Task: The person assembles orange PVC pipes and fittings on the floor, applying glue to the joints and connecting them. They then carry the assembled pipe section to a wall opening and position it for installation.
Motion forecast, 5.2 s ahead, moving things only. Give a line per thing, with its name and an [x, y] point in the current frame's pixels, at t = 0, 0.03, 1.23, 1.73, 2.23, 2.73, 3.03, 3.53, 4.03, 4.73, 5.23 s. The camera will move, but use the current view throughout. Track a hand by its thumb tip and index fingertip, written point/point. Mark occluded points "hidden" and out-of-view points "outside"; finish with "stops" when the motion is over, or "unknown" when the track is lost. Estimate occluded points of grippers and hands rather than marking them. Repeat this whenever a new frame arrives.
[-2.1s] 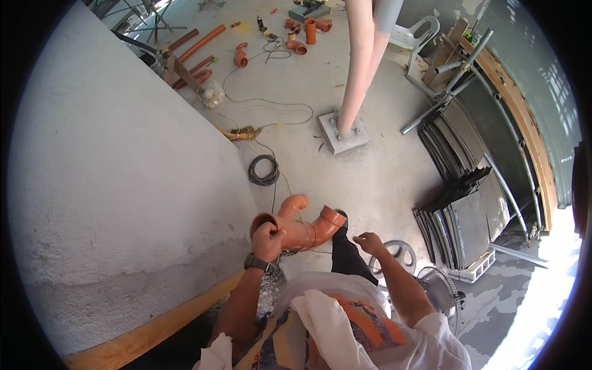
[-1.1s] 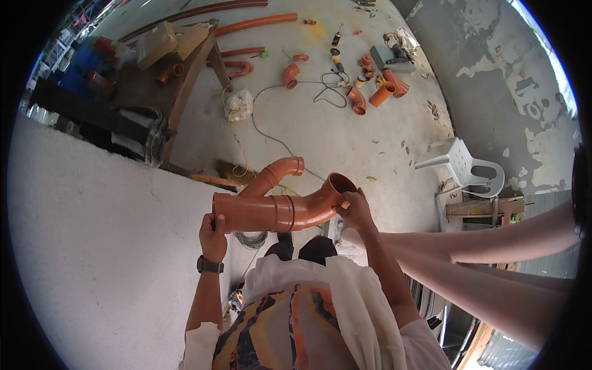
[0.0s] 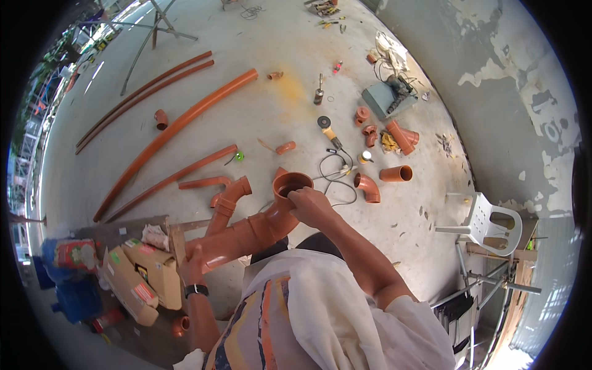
orange PVC wye fitting with small bent branch: [225, 242] [216, 236] [246, 120] [234, 118] [239, 122] [240, 125] stops
large orange PVC elbow with collar: [280, 215] [278, 209] [277, 116] [261, 115] [264, 115] [257, 116] [256, 116] [259, 114] stops
left hand: [198, 248]/[196, 248] [189, 236]/[189, 237] [226, 114]/[231, 121] [221, 119]/[211, 128] [247, 117]/[240, 112] [244, 119]/[233, 117] stops
right hand: [296, 213]/[298, 205] [292, 206]/[294, 198] [285, 109]/[285, 111] [270, 112]/[269, 114] [276, 121]/[275, 121] [263, 114]/[265, 98] [261, 109]/[262, 99] [262, 110]/[263, 100] [264, 112]/[264, 101] [261, 109]/[262, 98] [262, 105]/[262, 95]

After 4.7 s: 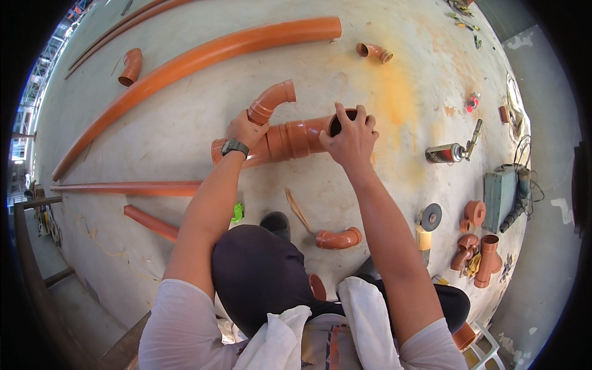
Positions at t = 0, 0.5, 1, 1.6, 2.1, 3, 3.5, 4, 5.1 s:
orange PVC wye fitting with small bent branch: [253, 150] [254, 153] [244, 141] [224, 129] [224, 129] [224, 129] [238, 138] [248, 105] [248, 105]
large orange PVC elbow with collar: [314, 135] [322, 137] [363, 162] [299, 162] [293, 151] [299, 163] [299, 158] [292, 156] [322, 124]
short wide straight orange PVC pipe: [463, 336] [463, 336] [463, 336] [463, 336] [463, 336] [536, 301] [445, 143] [421, 137] [410, 155]
left hand: [268, 120]/[253, 116] [268, 126]/[253, 120] [252, 117]/[241, 113] [277, 168]/[274, 138] [265, 139]/[271, 106] [280, 147]/[294, 118] [264, 139]/[252, 125] [302, 153]/[271, 158] [334, 99]/[337, 67]
right hand: [325, 133]/[338, 106] [330, 123]/[341, 98] [379, 158]/[399, 139] [326, 159]/[338, 159] [481, 320]/[481, 323] [546, 305]/[552, 299] [473, 134]/[473, 122] [437, 140]/[433, 138] [439, 127]/[438, 122]

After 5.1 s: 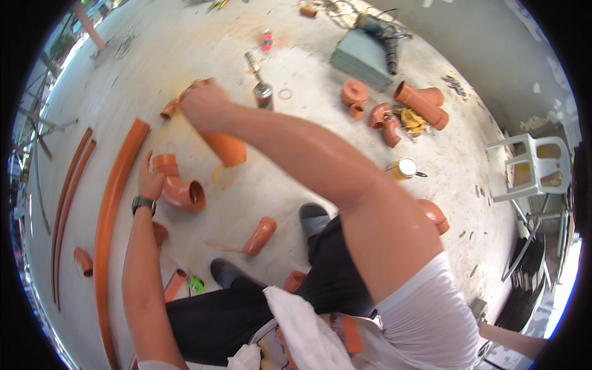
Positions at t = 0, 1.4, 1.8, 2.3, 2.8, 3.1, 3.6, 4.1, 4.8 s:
short wide straight orange PVC pipe: [222, 142] [152, 221] [171, 216] [169, 221] [170, 216] [168, 216] [171, 217] [169, 212] [168, 210]
small yellow glue can: [401, 169] [400, 171] [365, 126] [235, 149] [233, 156] stops
round metal can lid: [407, 166] [407, 165] [374, 114] [232, 140] [229, 149] [230, 150] [267, 194] [295, 196] [295, 196]
black-handled glue brush: [421, 174] [421, 174] [421, 174] [421, 174] [421, 174] [421, 174] [421, 174] [253, 137] [257, 135]
left hand: [164, 169]/[150, 151] [155, 228]/[133, 209] [171, 229]/[152, 205] [169, 233]/[151, 216] [169, 233]/[151, 213] [167, 233]/[149, 213] [171, 235]/[155, 217] [170, 232]/[152, 212] [170, 232]/[150, 212]
right hand: [191, 115]/[193, 112] [404, 180]/[407, 157] [378, 131]/[371, 104] [244, 150]/[238, 132] [236, 154]/[232, 137] [240, 158]/[232, 141] [269, 202]/[278, 187] [242, 141]/[245, 137] [255, 126]/[257, 130]

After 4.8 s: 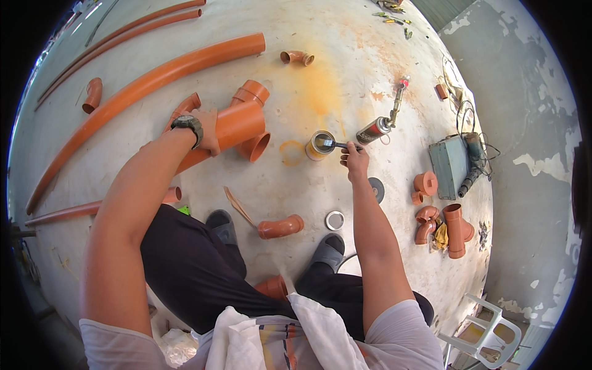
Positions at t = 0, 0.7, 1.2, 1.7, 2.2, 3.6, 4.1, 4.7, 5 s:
short wide straight orange PVC pipe: [220, 132] [222, 133] [216, 132] [215, 135] [212, 141] [207, 147] [207, 145] [207, 147] [211, 154]
black-handled glue brush: [337, 144] [342, 139] [343, 150] [304, 145] [270, 161] [264, 161] [276, 154] [281, 146] [305, 138]
left hand: [213, 155]/[208, 120] [214, 155]/[213, 117] [212, 154]/[204, 121] [210, 156]/[201, 122] [209, 157]/[200, 125] [206, 160]/[196, 125] [207, 159]/[197, 125] [209, 160]/[200, 126] [209, 167]/[209, 130]
right hand: [350, 141]/[346, 144] [354, 137]/[353, 137] [359, 154]/[356, 150] [322, 142]/[318, 142] [280, 157]/[278, 163] [269, 161]/[268, 159] [287, 162]/[283, 163] [279, 154]/[281, 149] [311, 142]/[311, 141]

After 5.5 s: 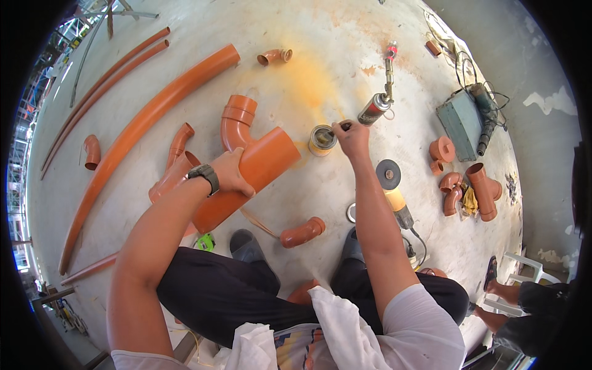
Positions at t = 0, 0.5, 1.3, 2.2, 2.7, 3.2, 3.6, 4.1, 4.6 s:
short wide straight orange PVC pipe: [246, 176] [255, 173] [266, 168] [254, 164] [246, 161] [239, 153] [233, 152] [238, 151] [247, 145]
black-handled glue brush: [336, 130] [350, 135] [332, 134] [303, 108] [326, 120] [313, 127] [336, 133] [350, 130] [341, 124]
left hand: [252, 194]/[239, 152] [265, 186]/[249, 151] [268, 166]/[275, 145] [270, 167]/[239, 137] [262, 170]/[236, 133] [250, 170]/[230, 126] [243, 174]/[239, 126] [242, 164]/[252, 126] [251, 159]/[265, 122]
right hand: [334, 123]/[338, 129] [366, 127]/[362, 136] [352, 134]/[346, 139] [324, 100]/[318, 109] [347, 114]/[339, 121] [334, 121]/[327, 128] [338, 125]/[339, 131] [364, 120]/[360, 127] [365, 104]/[357, 116]

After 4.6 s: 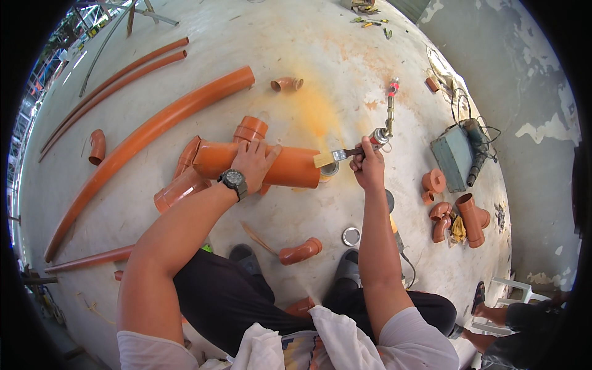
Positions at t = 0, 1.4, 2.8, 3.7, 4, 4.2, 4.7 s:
short wide straight orange PVC pipe: [258, 165] [252, 168] [242, 189] [247, 188] [240, 185] [231, 187] [233, 182]
black-handled glue brush: [344, 154] [330, 150] [317, 143] [298, 141] [329, 142] [347, 151] [339, 162]
left hand: [260, 178]/[277, 146] [249, 189]/[264, 147] [229, 189]/[246, 174] [240, 204]/[246, 162] [238, 201]/[239, 159] [232, 200]/[231, 162] [237, 188]/[232, 156]
right hand: [367, 137]/[360, 147] [342, 127]/[338, 141] [334, 128]/[325, 137] [312, 124]/[311, 136] [343, 129]/[338, 139] [354, 135]/[352, 148] [343, 163]/[346, 173]

